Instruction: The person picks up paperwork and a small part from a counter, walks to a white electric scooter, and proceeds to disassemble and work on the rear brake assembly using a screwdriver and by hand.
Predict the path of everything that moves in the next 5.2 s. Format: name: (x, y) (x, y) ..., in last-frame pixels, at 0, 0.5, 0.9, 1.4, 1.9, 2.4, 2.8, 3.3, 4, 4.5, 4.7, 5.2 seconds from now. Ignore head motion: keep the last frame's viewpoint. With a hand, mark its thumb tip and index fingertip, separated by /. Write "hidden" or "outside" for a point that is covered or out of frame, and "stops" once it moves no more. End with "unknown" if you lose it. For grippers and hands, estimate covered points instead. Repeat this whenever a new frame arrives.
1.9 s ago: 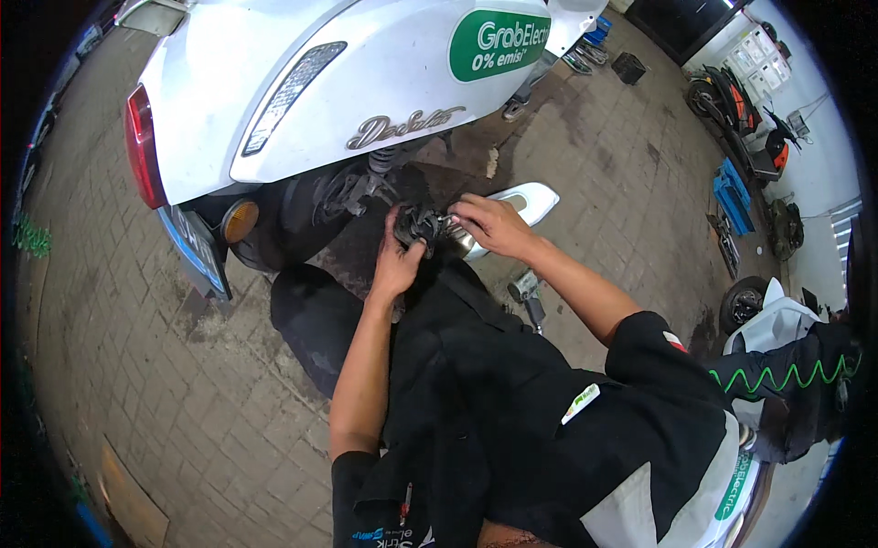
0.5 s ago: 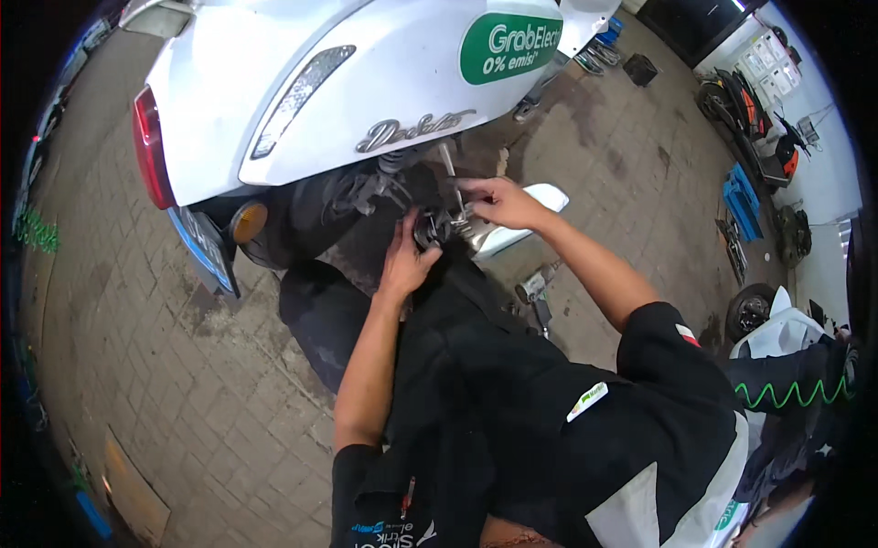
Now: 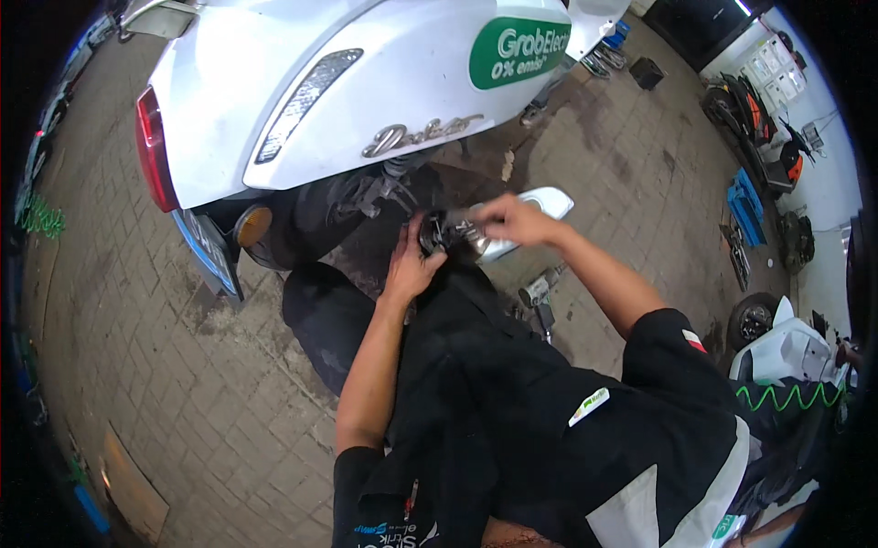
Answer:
black brake caliper: (438, 233) (438, 231) (432, 227) (431, 225) (432, 228) (436, 236) (419, 239) (387, 243) (358, 186) (354, 184) (353, 189) (358, 192)
slim metal wrench: (464, 215) (462, 258) (447, 175) (466, 219) (465, 216) (471, 239) (503, 233) (529, 314) hidden hidden hidden hidden
left hand: (442, 254)/(420, 210) (441, 248)/(419, 205) (438, 246)/(414, 205) (435, 238)/(416, 207) (402, 213)/(412, 194) (406, 219)/(408, 197) (389, 229)/(396, 207) (335, 232)/(388, 205) (353, 223)/(364, 213) (362, 213)/(353, 209) stops
right hand: (491, 245)/(474, 232) (495, 253)/(473, 241) (484, 230)/(467, 214) (470, 222)/(480, 225) (470, 222)/(481, 239) (469, 230)/(470, 254) (498, 230)/(495, 250) (448, 269)/(448, 218) (369, 202)/(344, 160) (365, 196)/(338, 158) (365, 198)/(338, 163) (373, 201)/(344, 167)

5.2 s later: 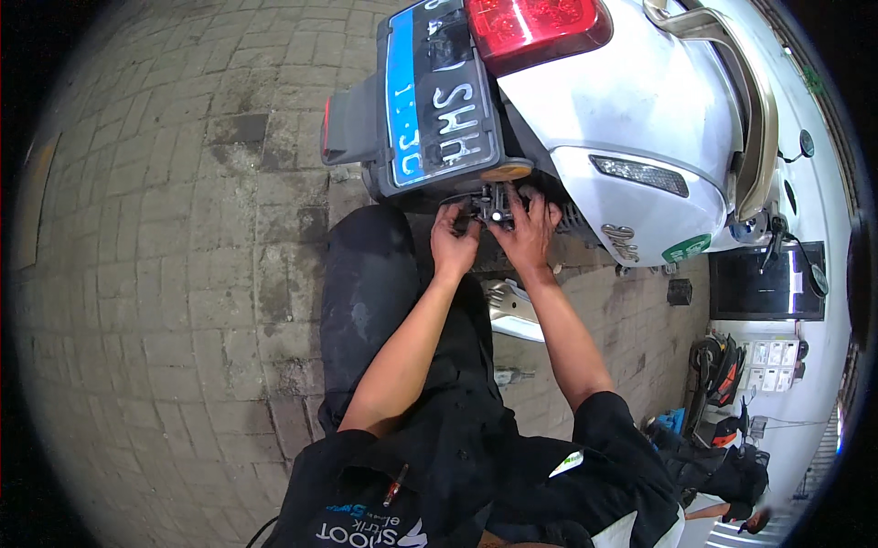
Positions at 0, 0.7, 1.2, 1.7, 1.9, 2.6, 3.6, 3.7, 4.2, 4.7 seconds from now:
black brake caliper: (491, 207) (491, 204) (493, 206) (478, 205) (480, 205) hidden hidden hidden (484, 213) (471, 212)
left hand: (477, 222)/(469, 204) (471, 218)/(455, 202) (496, 216)/(471, 195) (474, 185)/(468, 177) (473, 177)/(462, 175) (480, 182)/(477, 180) (487, 191)/(481, 182) (479, 193)/(471, 184) (485, 187)/(480, 178) (478, 192)/(467, 184)
right hand: (493, 224)/(510, 183) (494, 222)/(511, 178) (501, 228)/(511, 189) (486, 226)/(492, 182) (492, 219)/(494, 188) (481, 199)/(482, 185) (486, 213)/(489, 187) (485, 218)/(490, 189) (491, 213)/(491, 186) (475, 218)/(475, 190)

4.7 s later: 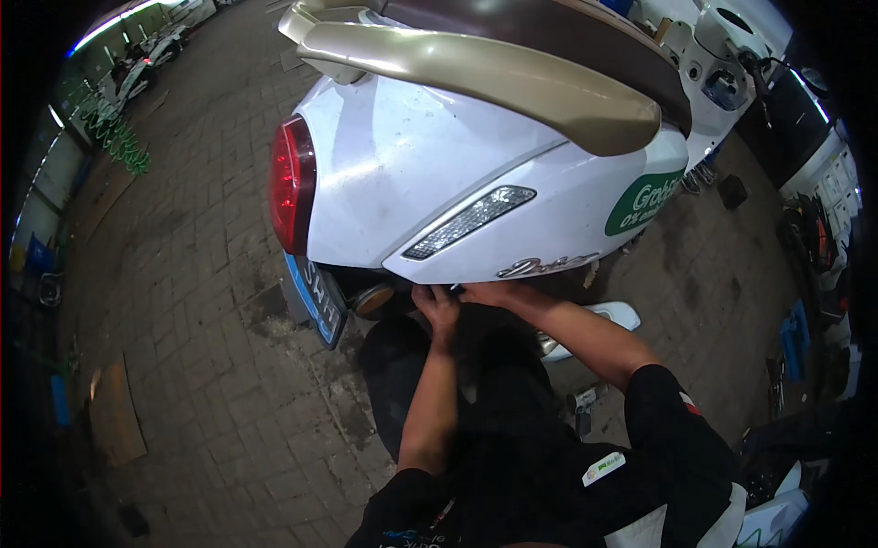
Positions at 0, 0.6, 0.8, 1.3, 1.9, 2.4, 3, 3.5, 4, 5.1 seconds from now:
black brake caliper: (453, 289) (452, 291) (457, 294) (506, 306) (522, 333) (519, 332) (519, 332) (485, 329) (484, 313) (469, 307)
left hand: (443, 272)/(437, 268) (412, 279)/(417, 265) (403, 291)/(426, 276) (468, 286)/(474, 272) (512, 316)/(493, 301) (514, 318)/(483, 298) (511, 318)/(489, 298) (449, 297)/(487, 303) (427, 299)/(470, 283) (496, 316)/(446, 302)
right hand: (461, 290)/(447, 267) (460, 304)/(456, 269) (472, 316)/(469, 275) (508, 338)/(522, 282) (517, 339)/(539, 331) (511, 341)/(532, 326) (512, 343)/(534, 324) (494, 360)/(493, 302) (498, 336)/(471, 290) (484, 311)/(474, 278)

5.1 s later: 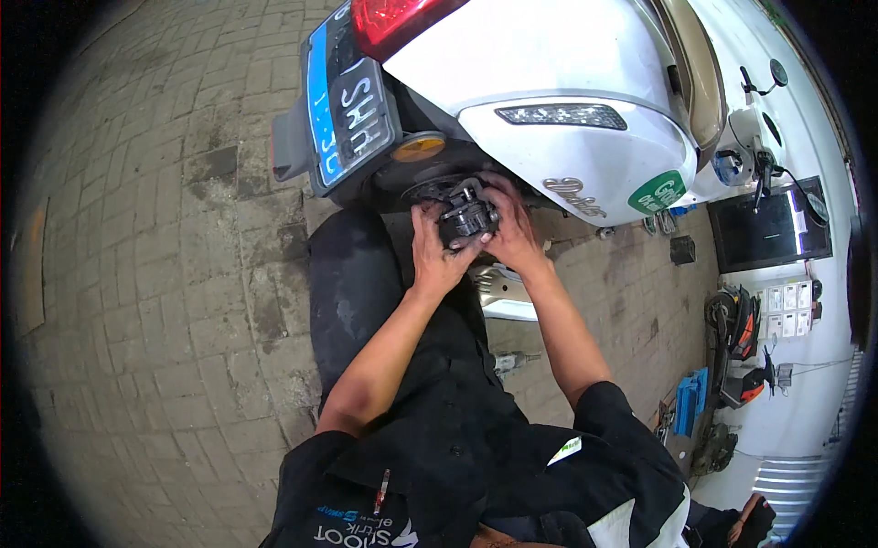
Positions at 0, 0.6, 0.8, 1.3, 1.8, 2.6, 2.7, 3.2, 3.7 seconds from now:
black brake caliper: (466, 218) (476, 226) (476, 226) (487, 222) (508, 237) (503, 230) (501, 230) (501, 223) (492, 213)
left hand: (488, 237)/(447, 203) (490, 246)/(457, 214) (489, 246)/(457, 215) (466, 226)/(468, 205) (494, 246)/(486, 222) (492, 240)/(485, 221) (490, 240)/(484, 222) (489, 237)/(487, 217) (479, 229)/(476, 207)
right hand: (474, 229)/(487, 190) (477, 233)/(492, 203) (477, 231)/(492, 203) (472, 246)/(504, 207) (520, 248)/(529, 235) (515, 240)/(522, 231) (516, 240)/(523, 230) (515, 239)/(522, 230) (499, 225)/(512, 201)

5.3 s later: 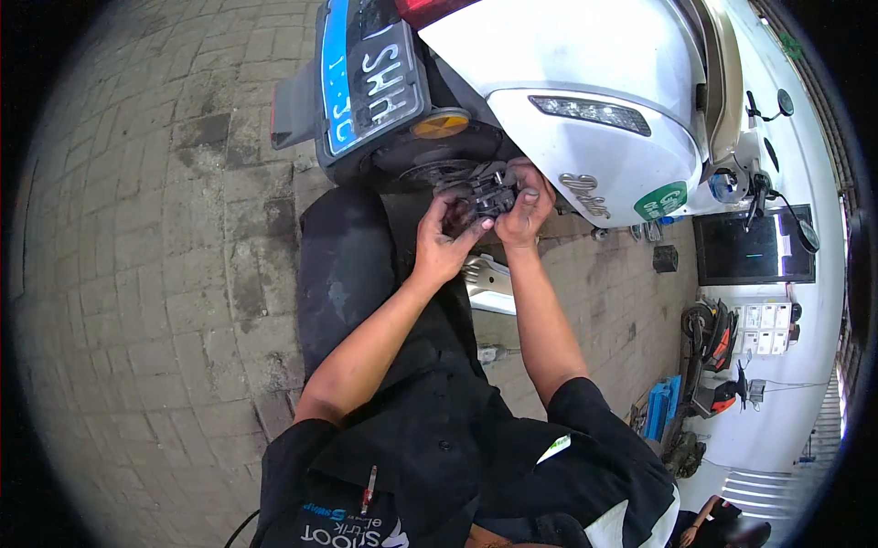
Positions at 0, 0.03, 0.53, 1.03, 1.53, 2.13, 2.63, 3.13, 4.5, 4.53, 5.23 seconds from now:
black brake caliper: (486, 197) (486, 198) (488, 196) (489, 195) (476, 188) (463, 180) (460, 182) (454, 183) (446, 170) (448, 171) (432, 159)
left hand: (487, 223)/(468, 195) (487, 223)/(467, 194) (485, 218)/(468, 193) (484, 218)/(466, 196) (479, 212)/(435, 179) (474, 206)/(439, 182) (473, 204)/(443, 183) (461, 197)/(437, 180) (453, 185)/(456, 150) (452, 184)/(456, 149) (434, 176)/(439, 131)
right hand: (526, 192)/(507, 178) (529, 191)/(508, 177) (528, 188)/(505, 174) (524, 188)/(507, 178) (477, 209)/(491, 147) (476, 193)/(477, 141) (476, 196)/(478, 147) (479, 193)/(470, 154) (433, 367)/(439, 362) (428, 369)/(433, 366) (427, 336)/(434, 334)

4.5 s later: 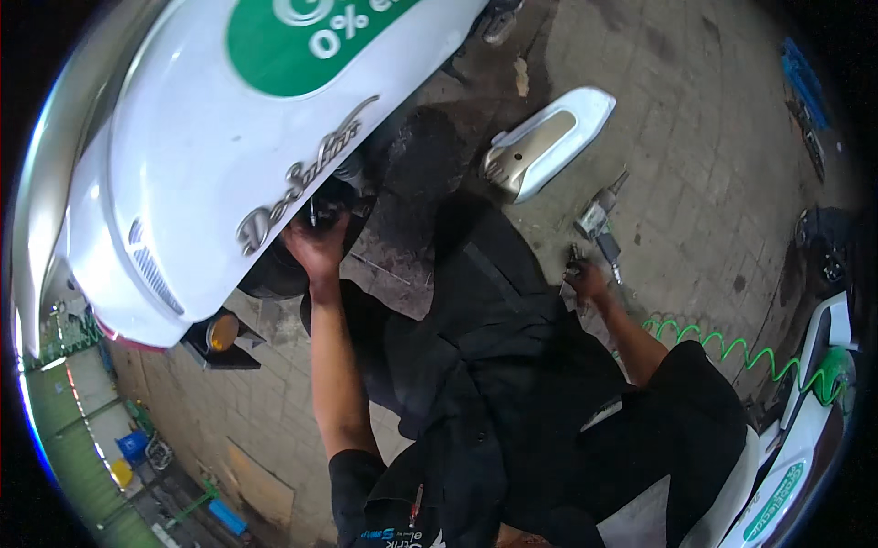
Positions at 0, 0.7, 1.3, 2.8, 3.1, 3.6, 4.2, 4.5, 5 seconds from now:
black brake caliper: (327, 207) (315, 212) (310, 215) (324, 208) (325, 201) (319, 205) (320, 208) (326, 204) hidden
small metal bolt: hidden (541, 244) (545, 240) (373, 201) (360, 202) hidden hidden hidden hidden
left hand: (343, 205)/(306, 192) (335, 210)/(288, 199) (332, 210)/(288, 203) (346, 215)/(301, 191) (351, 209)/(294, 185) (344, 215)/(291, 186) (353, 217)/(292, 188) (356, 213)/(301, 183) (354, 209)/(334, 190)
right hand: (560, 276)/(565, 265) (534, 247)/(541, 237) (538, 244)/(544, 236) (379, 205)/(376, 196) (367, 214)/(363, 195) (351, 208)/(343, 197) (350, 202)/(340, 195) (353, 200)/(341, 192) (370, 197)/(350, 189)

